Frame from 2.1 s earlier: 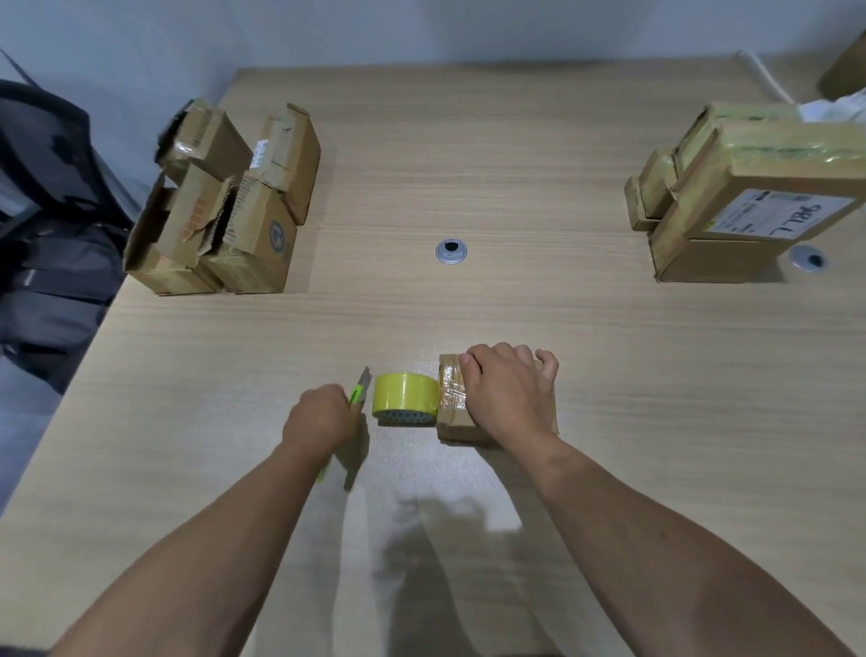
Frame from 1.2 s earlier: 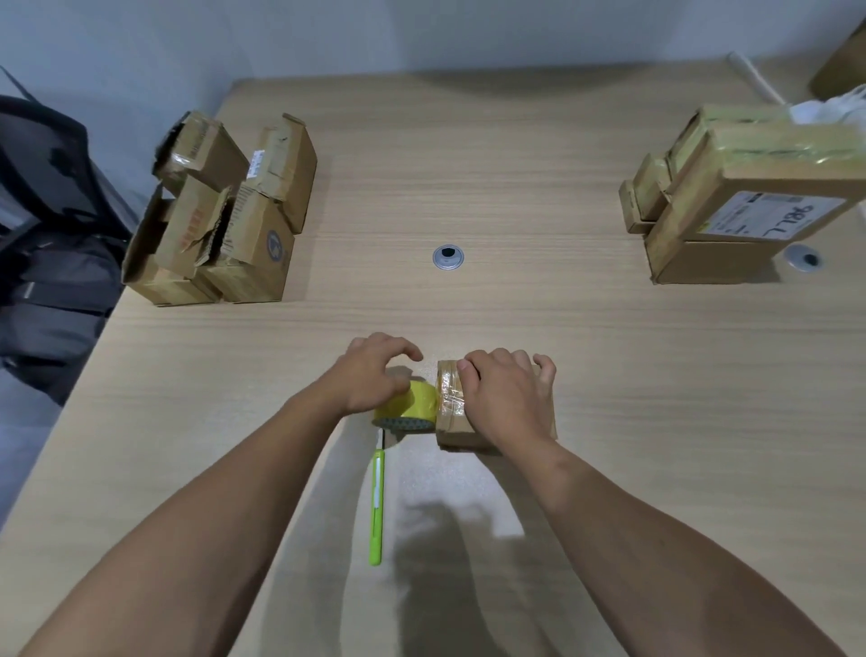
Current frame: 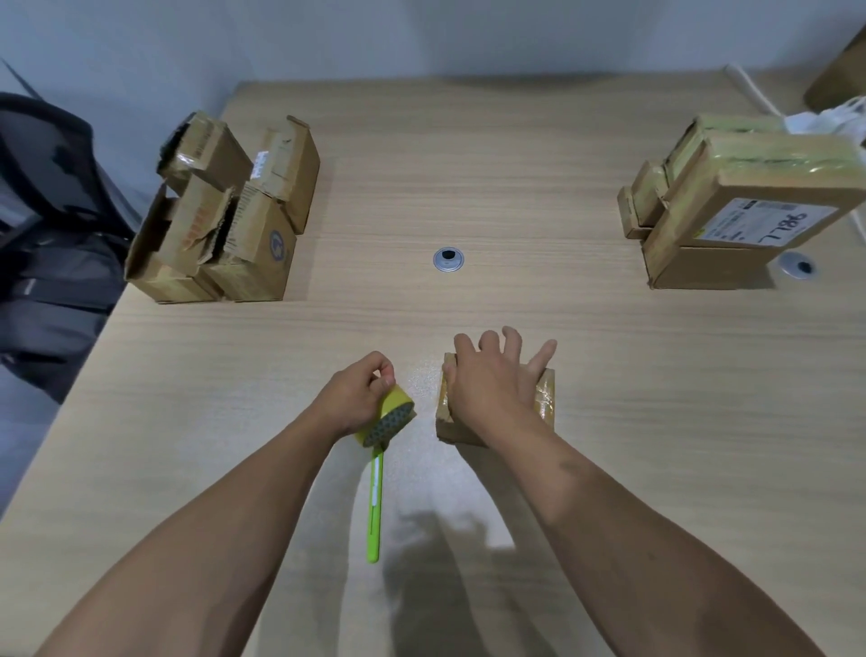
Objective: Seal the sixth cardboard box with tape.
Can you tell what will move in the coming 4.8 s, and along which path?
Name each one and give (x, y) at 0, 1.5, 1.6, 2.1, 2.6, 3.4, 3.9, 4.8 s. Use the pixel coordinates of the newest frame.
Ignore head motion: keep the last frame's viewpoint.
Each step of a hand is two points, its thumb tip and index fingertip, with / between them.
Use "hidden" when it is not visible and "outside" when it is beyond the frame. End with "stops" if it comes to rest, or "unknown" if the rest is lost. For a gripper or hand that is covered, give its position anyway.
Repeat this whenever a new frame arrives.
yellow-green tape roll: (386, 417) (333, 450) (306, 452) (272, 440) (283, 439) (290, 440) (279, 434) (279, 434)
left hand: (387, 372)/(389, 382) (331, 443)/(341, 404) (315, 444)/(327, 416) (256, 460)/(265, 464) (259, 462)/(259, 477) (256, 463)/(252, 471) (245, 404)/(237, 424) (424, 374)/(423, 368)
right hand: (448, 354)/(462, 340) (341, 393)/(340, 403) (321, 393)/(321, 402) (299, 376)/(291, 383) (298, 372)/(307, 375) (336, 369)/(342, 367) (321, 375)/(320, 380) (531, 369)/(517, 362)

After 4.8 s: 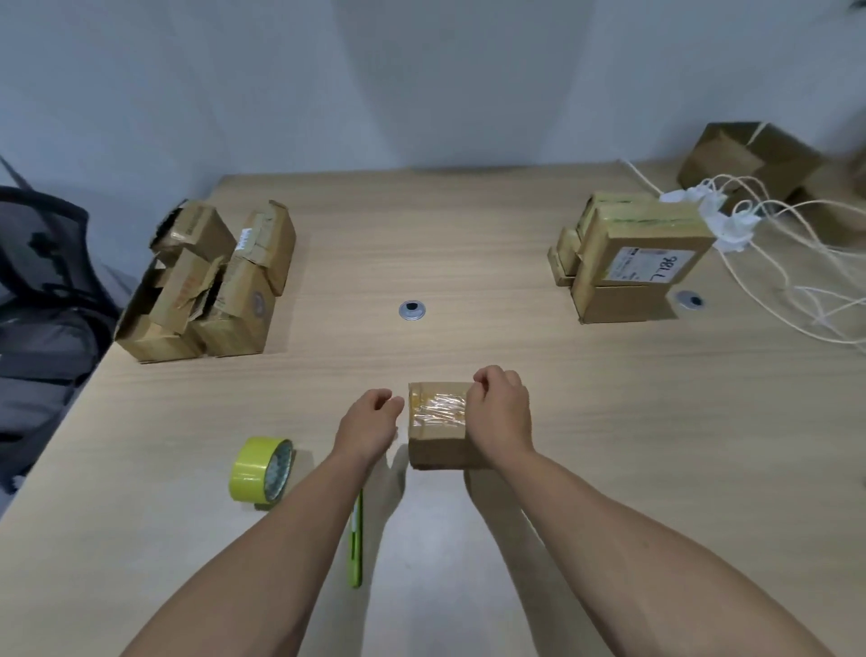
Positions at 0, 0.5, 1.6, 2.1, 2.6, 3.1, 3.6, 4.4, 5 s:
small taped cardboard box with label: (457, 425) (452, 420) (452, 424) (449, 426) (453, 425) (452, 426) (449, 422) (439, 421) (426, 426)
left hand: (396, 395)/(396, 394) (444, 390)/(404, 375) (440, 384)/(419, 394) (413, 393)/(425, 397) (448, 402)/(420, 385) (421, 408)/(414, 394) (411, 406)/(415, 395) (408, 377)/(401, 370) (400, 396)/(391, 375)
right hand: (485, 383)/(474, 380) (462, 388)/(496, 365) (466, 383)/(504, 380) (490, 387)/(500, 379) (465, 401)/(504, 381) (495, 398)/(506, 382) (512, 389)/(498, 381) (460, 380)/(473, 369) (449, 388)/(465, 375)

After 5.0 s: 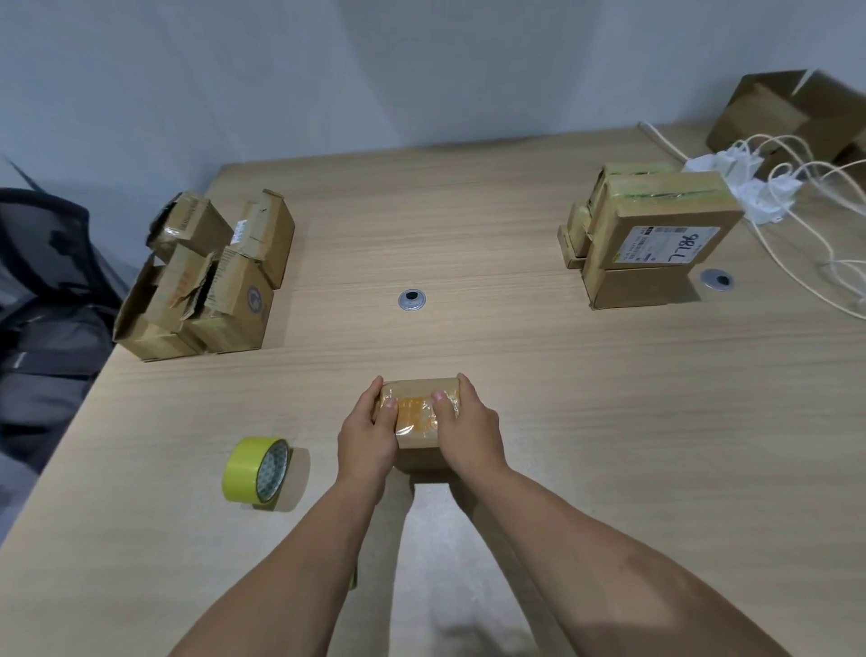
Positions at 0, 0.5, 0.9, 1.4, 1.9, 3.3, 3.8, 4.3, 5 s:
small taped cardboard box with label: (421, 424) (423, 423) (420, 425) (422, 426) (422, 427) (429, 442) stops
left hand: (388, 397)/(380, 374) (401, 402)/(377, 374) (398, 411)/(375, 379) (380, 418)/(384, 392) (382, 397)/(385, 384) (404, 417)/(372, 397) (402, 423)/(368, 398) (381, 425)/(371, 403) (396, 432)/(376, 413)
right hand: (439, 388)/(459, 372) (431, 392)/(463, 375) (434, 400)/(459, 380) (453, 397)/(460, 383) (454, 382)/(447, 397) (442, 408)/(472, 396) (435, 418)/(472, 395) (454, 413)/(474, 393) (458, 420)/(472, 407)

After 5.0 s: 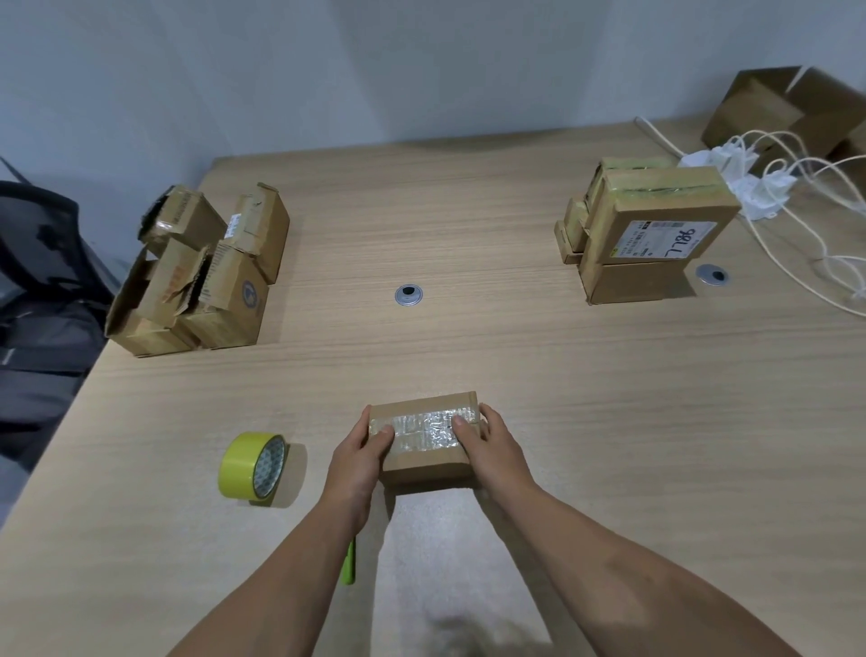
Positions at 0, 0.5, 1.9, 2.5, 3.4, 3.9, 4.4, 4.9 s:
left hand: (394, 428)/(373, 409) (378, 437)/(381, 416) (382, 461)/(411, 420) (381, 461)/(388, 418) (398, 438)/(387, 409) (381, 439)/(381, 410) (381, 429)/(376, 411) (398, 401)/(407, 405)
right hand: (457, 415)/(470, 402) (469, 413)/(465, 407) (475, 440)/(446, 424) (470, 445)/(443, 428) (444, 421)/(454, 415) (471, 417)/(456, 434) (471, 400)/(460, 404) (432, 393)/(452, 394)

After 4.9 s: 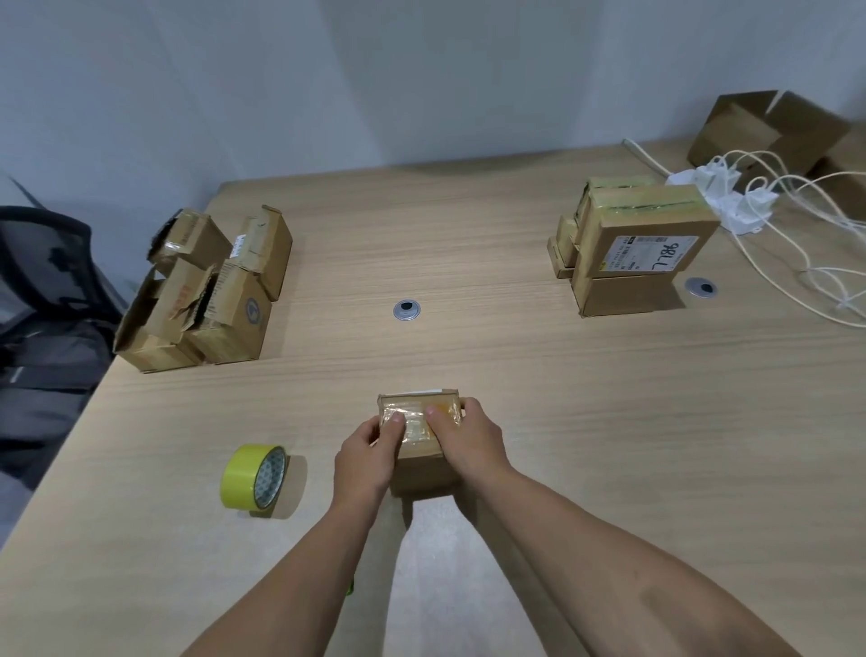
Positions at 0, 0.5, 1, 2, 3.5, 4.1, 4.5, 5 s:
small taped cardboard box with label: (421, 442) (418, 440) (418, 441) (418, 443) (431, 445) (431, 449) (425, 462) (425, 469)
left hand: (395, 410)/(404, 414) (383, 412)/(403, 414) (377, 404)/(403, 422) (391, 424)/(414, 417) (384, 429)/(401, 431) (386, 437)/(399, 424) (360, 455)/(380, 459) (365, 458)/(389, 446)
right hand: (428, 402)/(448, 404) (446, 402)/(440, 413) (453, 397)/(441, 416) (454, 440)/(429, 418) (449, 420)/(468, 412) (465, 422)/(480, 405) (466, 438)/(458, 435) (480, 430)/(461, 433)

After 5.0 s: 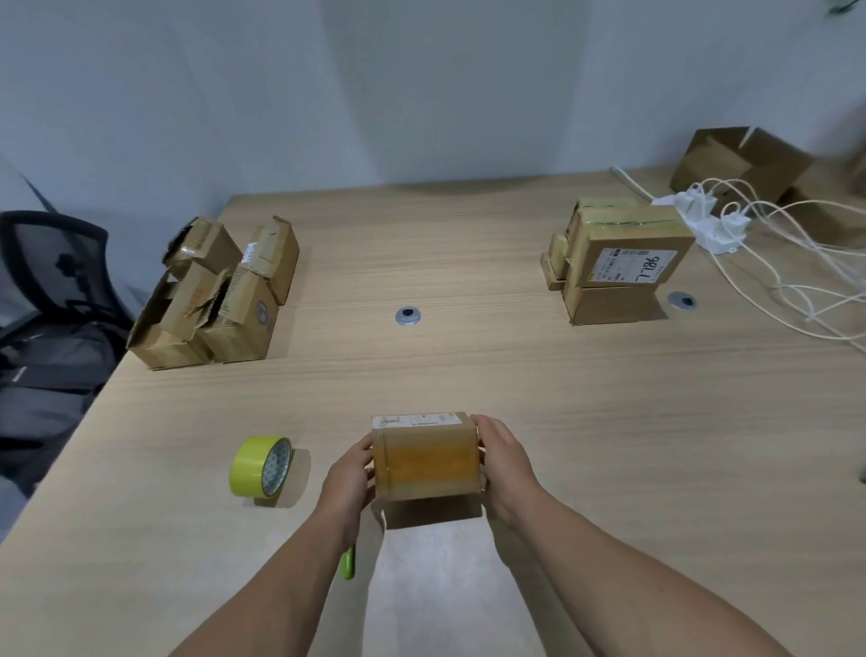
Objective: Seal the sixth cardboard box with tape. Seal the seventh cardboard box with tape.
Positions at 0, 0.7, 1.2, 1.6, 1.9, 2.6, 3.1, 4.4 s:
small taped cardboard box with label: (426, 456) (451, 438) (521, 420) (597, 414) (613, 404) (588, 358) (587, 348) (613, 330)
left hand: (370, 445)/(393, 435) (389, 418)/(416, 424) (495, 396)/(524, 401) (601, 381)/(623, 391) (623, 370)/(645, 377) (597, 325)/(610, 327) (611, 310)/(612, 315) (427, 473)/(423, 476)
right hand: (478, 421)/(460, 424) (499, 438)/(474, 420) (594, 398)/(575, 398) (696, 392)/(672, 392) (717, 381)/(692, 376) (686, 320)/(669, 324) (670, 314)/(660, 306) (495, 451)/(488, 443)

